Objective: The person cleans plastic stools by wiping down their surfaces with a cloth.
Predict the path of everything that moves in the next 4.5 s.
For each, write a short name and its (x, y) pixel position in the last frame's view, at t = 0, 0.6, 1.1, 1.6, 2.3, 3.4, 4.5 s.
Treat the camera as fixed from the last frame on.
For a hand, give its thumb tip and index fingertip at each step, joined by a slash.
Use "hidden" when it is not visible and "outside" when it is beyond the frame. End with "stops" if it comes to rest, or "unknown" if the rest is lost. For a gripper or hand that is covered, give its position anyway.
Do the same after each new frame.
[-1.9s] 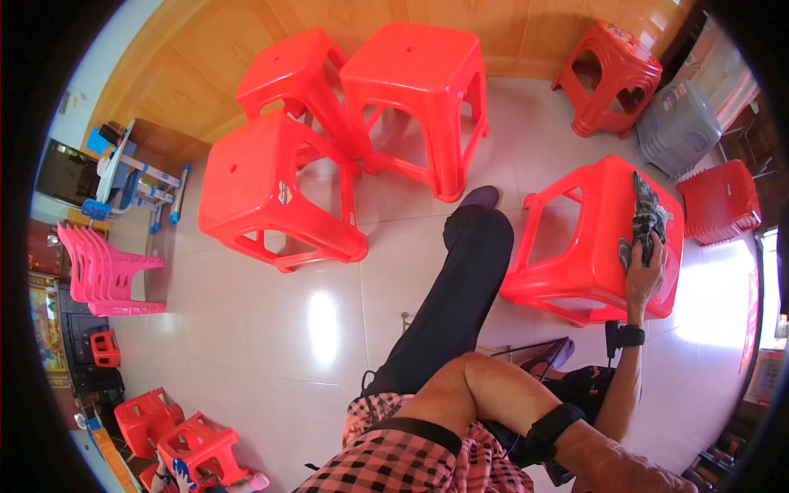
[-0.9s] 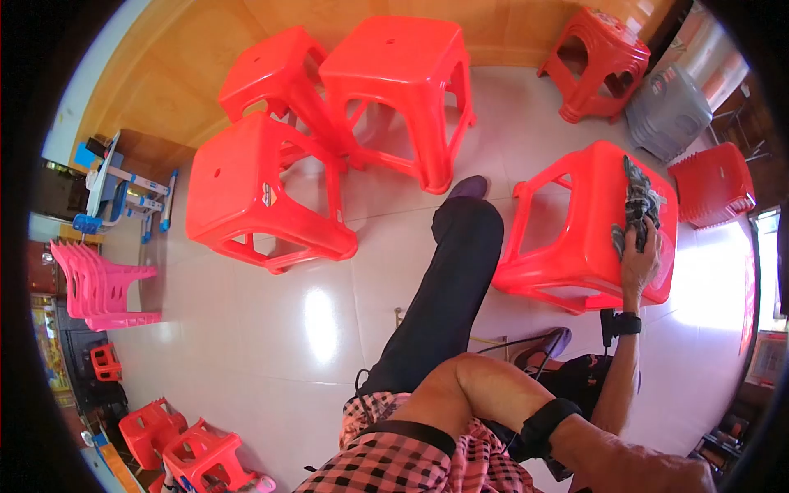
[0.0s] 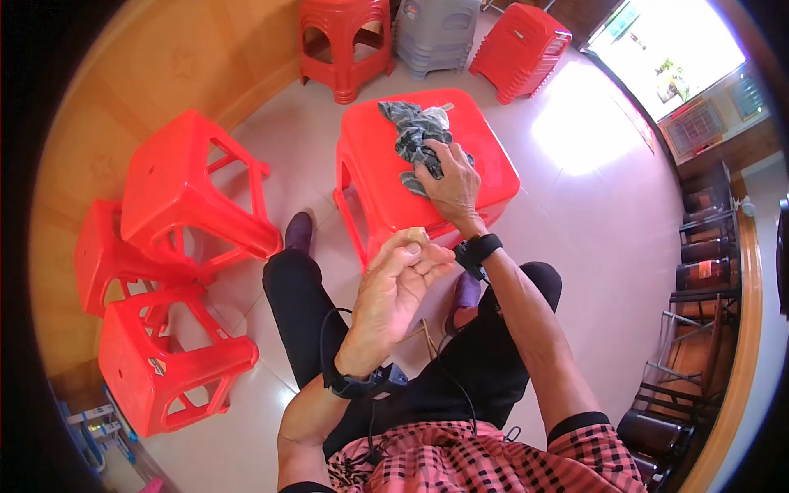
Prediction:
grey striped cloth: (422, 138) (420, 139) (431, 153) stops
left hand: (407, 244)/(422, 234) (386, 270)/(404, 246) (345, 295)/(374, 265) (357, 307)/(391, 284) (393, 320)/(411, 293) (371, 304)/(402, 286) (406, 319)/(410, 292)
right hand: (420, 162)/(431, 142) (421, 161)/(432, 140) (402, 255)/(400, 241) (396, 287)/(395, 276) (411, 296)/(414, 287) (410, 293)/(407, 281) (411, 292)/(414, 288)

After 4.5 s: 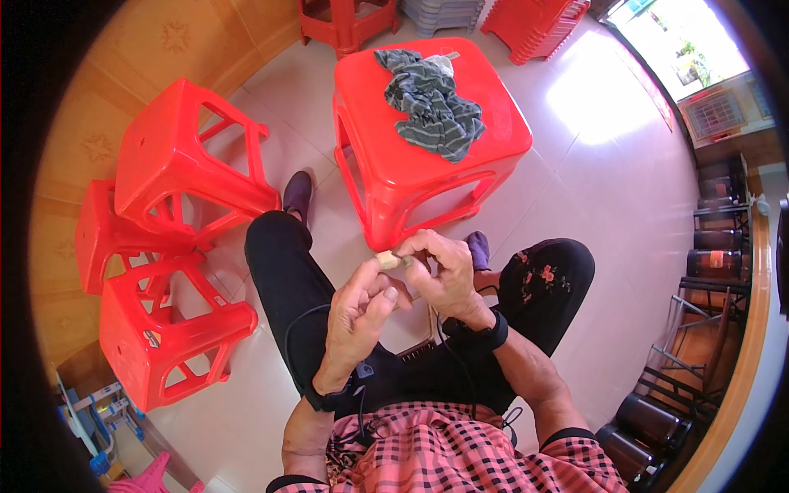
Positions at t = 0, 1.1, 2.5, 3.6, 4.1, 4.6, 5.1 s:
left hand: (392, 287)/(400, 256) (393, 284)/(398, 254) (395, 285)/(405, 253) (384, 278)/(401, 234) (414, 288)/(399, 235) (393, 272)/(402, 234) (375, 266)/(411, 236)
right hand: (401, 255)/(404, 251) (406, 267)/(391, 244) (429, 251)/(398, 255) (410, 248)/(412, 250) (404, 248)/(403, 255) (419, 236)/(415, 244) (404, 256)/(407, 231)

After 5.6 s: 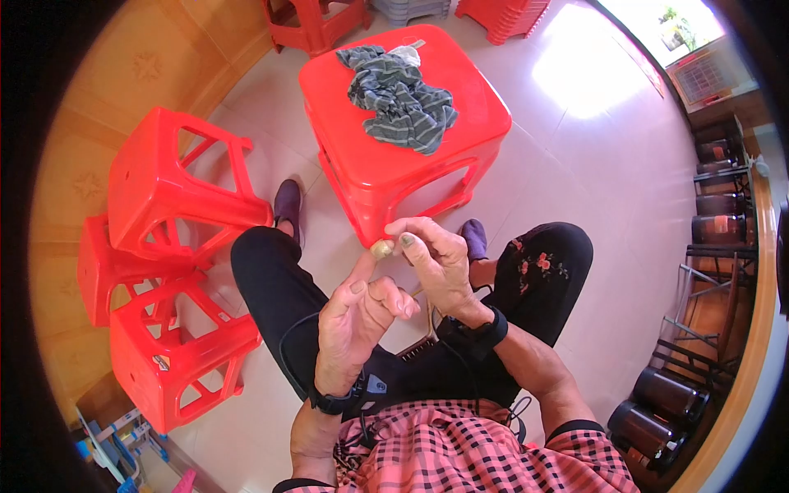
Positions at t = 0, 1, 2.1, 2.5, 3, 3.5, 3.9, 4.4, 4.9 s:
left hand: (350, 273)/(390, 239) (331, 277)/(382, 240) (307, 285)/(380, 240) (320, 287)/(393, 246) (302, 280)/(372, 236) (317, 277)/(384, 237) (330, 286)/(394, 242) (350, 288)/(404, 251) (422, 318)/(426, 288)
right hand: (396, 242)/(389, 228) (380, 257)/(382, 228) (384, 258)/(388, 229) (380, 264)/(385, 232) (388, 250)/(388, 224) (386, 254)/(384, 233) (384, 262)/(388, 237) (396, 250)/(389, 234) (413, 229)/(397, 233)

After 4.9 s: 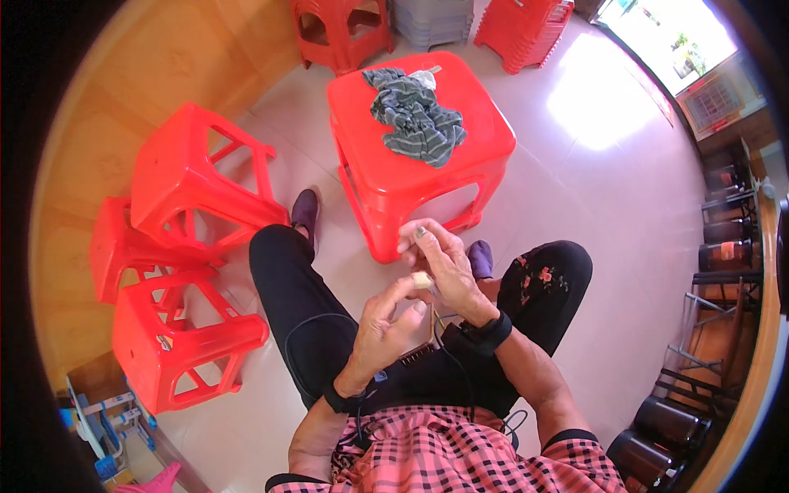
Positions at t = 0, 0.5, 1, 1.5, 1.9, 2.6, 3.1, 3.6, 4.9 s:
left hand: (421, 307)/(427, 280) (423, 287)/(414, 250) (406, 246)/(392, 226) (399, 250)/(397, 238) (373, 382)/(366, 372) (327, 478)/(333, 470) (333, 472)/(341, 457) (348, 463)/(347, 455) (337, 461)/(352, 446)
right hand: (419, 227)/(404, 231) (392, 283)/(381, 268) (409, 254)/(393, 257) (408, 256)/(392, 250) (414, 239)/(403, 235) (405, 239)/(395, 239) stops

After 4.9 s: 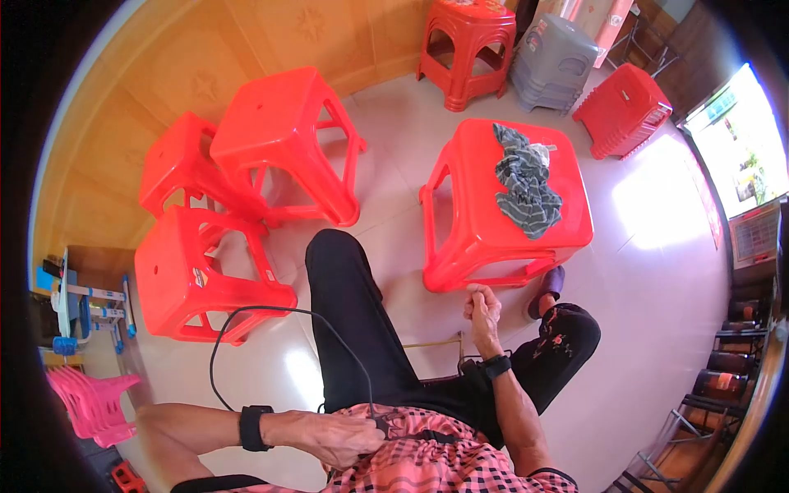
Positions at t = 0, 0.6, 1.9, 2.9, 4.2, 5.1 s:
left hand: (349, 455)/(368, 446) (348, 459)/(378, 449) (356, 457)/(380, 443) (346, 449)/(377, 442) (351, 449)/(382, 439) (345, 454)/(361, 449)

